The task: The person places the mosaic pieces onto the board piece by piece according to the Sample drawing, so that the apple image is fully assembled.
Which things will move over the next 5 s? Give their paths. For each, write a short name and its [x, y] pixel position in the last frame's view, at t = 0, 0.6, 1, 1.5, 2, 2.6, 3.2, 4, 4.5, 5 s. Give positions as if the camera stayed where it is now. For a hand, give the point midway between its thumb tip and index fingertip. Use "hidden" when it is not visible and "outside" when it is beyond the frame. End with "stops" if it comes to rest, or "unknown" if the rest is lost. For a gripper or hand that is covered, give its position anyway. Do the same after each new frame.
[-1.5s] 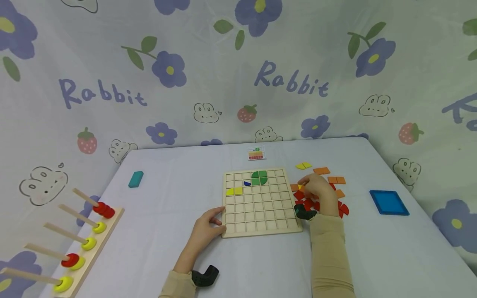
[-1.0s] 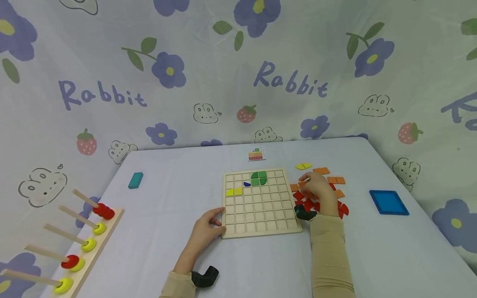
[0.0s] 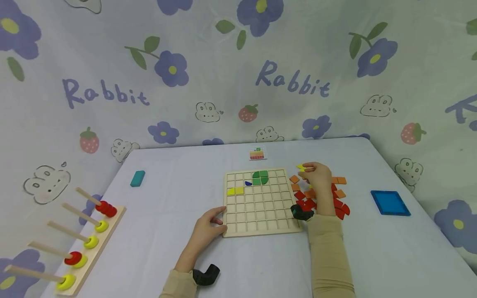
yellow square tile: hidden [256, 182] [250, 189] stops
yellow square tile: [301, 167] [301, 167] [301, 167] [301, 167] [301, 167] [301, 167] [301, 167] [302, 167] [280, 164] [258, 180]
right hand: [299, 170] [254, 178] [244, 186] [242, 189] [242, 190] [273, 173] [303, 168] [300, 169] [277, 165] [254, 179]

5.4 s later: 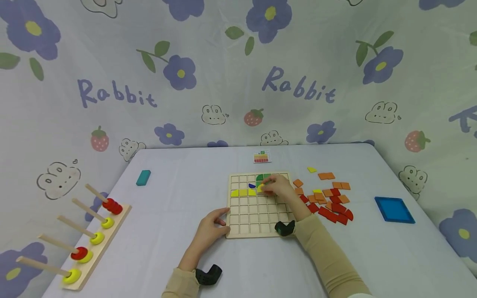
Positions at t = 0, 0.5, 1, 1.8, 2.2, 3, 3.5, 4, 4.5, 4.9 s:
yellow square tile: [317, 191] [317, 191] [317, 191] [317, 191] [317, 191] [317, 192] [318, 193] [320, 194] [306, 184] [280, 184]
right hand: [257, 187] [258, 190] [258, 191] [302, 174] [315, 181] [313, 195] [314, 196] [318, 198] [305, 183] [278, 182]

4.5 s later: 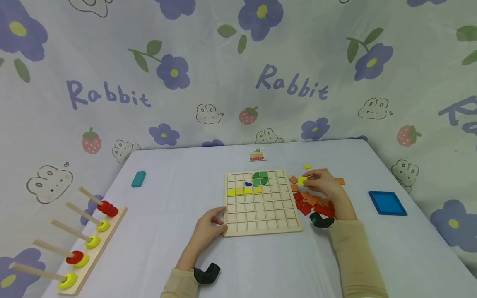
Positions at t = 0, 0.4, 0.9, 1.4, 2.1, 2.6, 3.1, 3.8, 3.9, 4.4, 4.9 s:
yellow square tile: [302, 180] [276, 182] [266, 188] stops
yellow mosaic tile: [307, 166] [307, 166] [307, 166] [307, 166] [307, 166] [307, 166] [307, 166] [308, 167] [306, 168] [287, 167] [275, 182]
right hand: [301, 180] [274, 180] [263, 187] [263, 188] [297, 164] [304, 161] [308, 161] [305, 169] [305, 169] [286, 168] [273, 183]

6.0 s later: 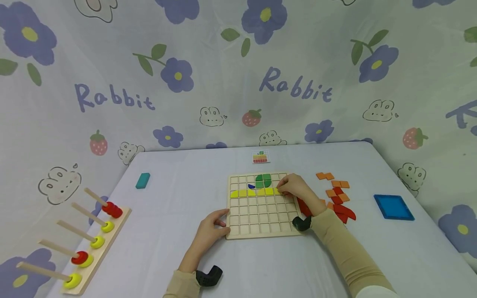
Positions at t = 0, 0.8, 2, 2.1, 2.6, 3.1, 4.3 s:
orange square tile: [345, 184] [345, 184] [342, 184] [341, 184] [340, 185] [337, 179] [281, 197]
right hand: [274, 191] [307, 172] [343, 182] [342, 183] [341, 187] [334, 180] [277, 197]

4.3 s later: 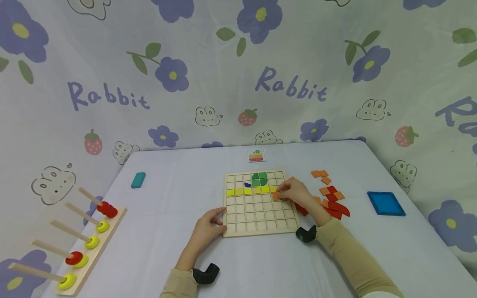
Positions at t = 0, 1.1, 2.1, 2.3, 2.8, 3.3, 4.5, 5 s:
orange square tile: [323, 173] hidden [324, 173] [323, 173] [299, 178] [278, 202] stops
right hand: [273, 195] [306, 176] [321, 173] [321, 172] [298, 177] [276, 200] [320, 172] [323, 178]

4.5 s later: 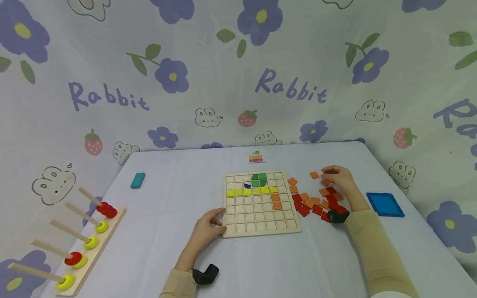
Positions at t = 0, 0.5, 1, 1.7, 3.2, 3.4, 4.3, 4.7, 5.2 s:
orange square tile: [326, 182] [325, 182] [317, 176] [272, 190] [267, 199] stops
orange square tile: [315, 175] [315, 175] [315, 175] [315, 175] hidden hidden [315, 175] [315, 174] [304, 174]
right hand: [320, 173] [323, 179] [315, 177] [269, 188] [296, 175] [305, 171] [313, 176] [314, 176] [303, 174]

